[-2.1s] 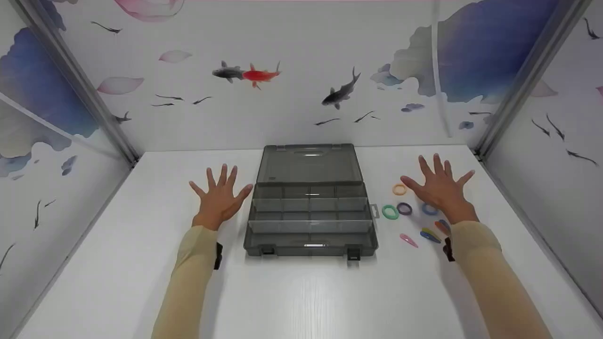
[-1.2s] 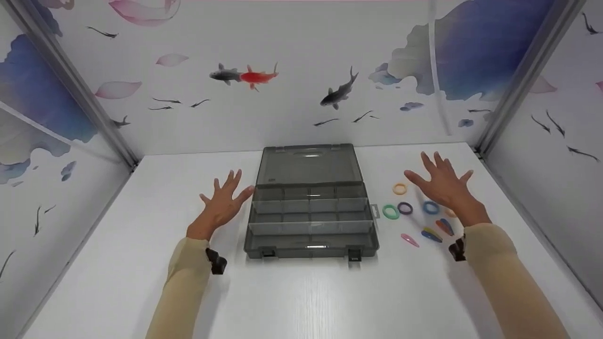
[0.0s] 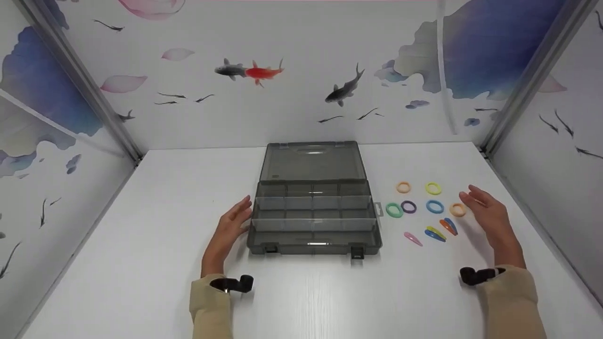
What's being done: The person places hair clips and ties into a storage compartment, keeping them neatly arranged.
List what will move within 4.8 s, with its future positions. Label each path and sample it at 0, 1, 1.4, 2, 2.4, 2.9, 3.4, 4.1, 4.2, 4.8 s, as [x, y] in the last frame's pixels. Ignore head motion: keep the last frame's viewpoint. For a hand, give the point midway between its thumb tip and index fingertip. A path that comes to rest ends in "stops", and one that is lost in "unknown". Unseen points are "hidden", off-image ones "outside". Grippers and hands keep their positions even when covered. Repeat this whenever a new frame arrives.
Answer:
light orange hair tie: [458, 210] [458, 209] [457, 210] [460, 199] [448, 196] [426, 194] [396, 181] [349, 165] [338, 167] [295, 168]
left hand: [255, 204] [260, 217] stops
right hand: [469, 191] [460, 209] [458, 211] [460, 200] [447, 197] [426, 194] [397, 182] [352, 168] [343, 169] [298, 171]

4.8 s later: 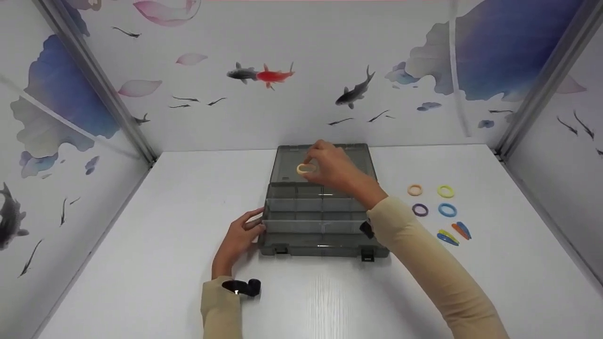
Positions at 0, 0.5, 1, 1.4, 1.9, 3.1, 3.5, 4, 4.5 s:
light orange hair tie: [305, 169] [284, 177] [277, 183] [279, 190] [280, 192] [280, 200] stops
right hand: [309, 173] [290, 178] [283, 186] [284, 192] [287, 194] [304, 189] [341, 189] [384, 182] [411, 195]

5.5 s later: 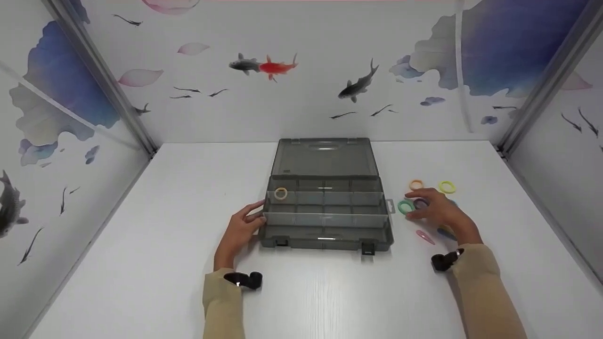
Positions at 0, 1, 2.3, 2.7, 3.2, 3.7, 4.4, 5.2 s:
green hair tie: [406, 207] [405, 204] [382, 175] [358, 167] [330, 162] [310, 165] [299, 179] [294, 189]
right hand: [409, 208] [409, 206] [385, 180] [362, 171] [336, 167] [317, 169] [305, 182] [298, 187]

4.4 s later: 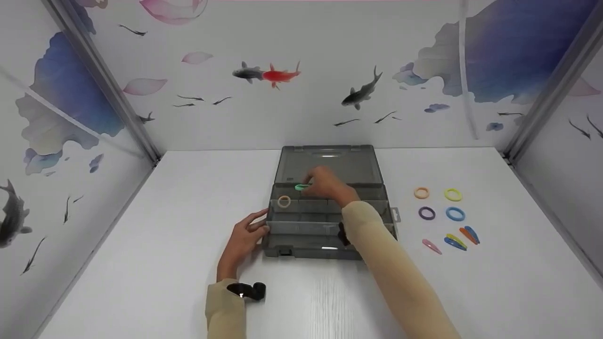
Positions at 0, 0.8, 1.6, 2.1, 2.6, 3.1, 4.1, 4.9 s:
green hair tie: [302, 187] [298, 198] [300, 202] stops
right hand: [308, 190] [301, 195] [316, 183] [357, 185] [395, 182] [440, 178] [456, 208] [455, 214]

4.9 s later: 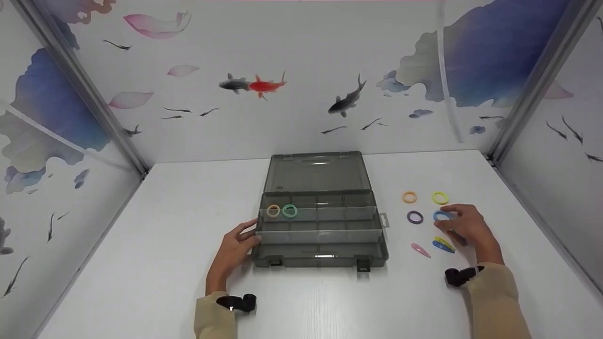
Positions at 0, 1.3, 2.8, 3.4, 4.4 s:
blue hair tie: [443, 217] [433, 197] [345, 195] [319, 190] [306, 197]
right hand: [443, 217] [431, 197] [346, 198] [322, 194] [310, 200]

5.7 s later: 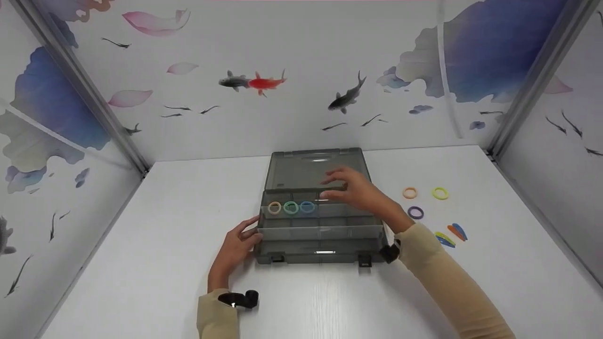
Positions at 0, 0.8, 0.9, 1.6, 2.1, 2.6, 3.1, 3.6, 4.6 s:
purple hair tie: [416, 213] [416, 213] [416, 213] [416, 213] [416, 213] [417, 212] [415, 213] [413, 208] [394, 193]
right hand: [326, 192] [407, 185] [411, 186] [419, 206] [418, 212] [417, 214] [417, 215] [415, 211] [397, 197]

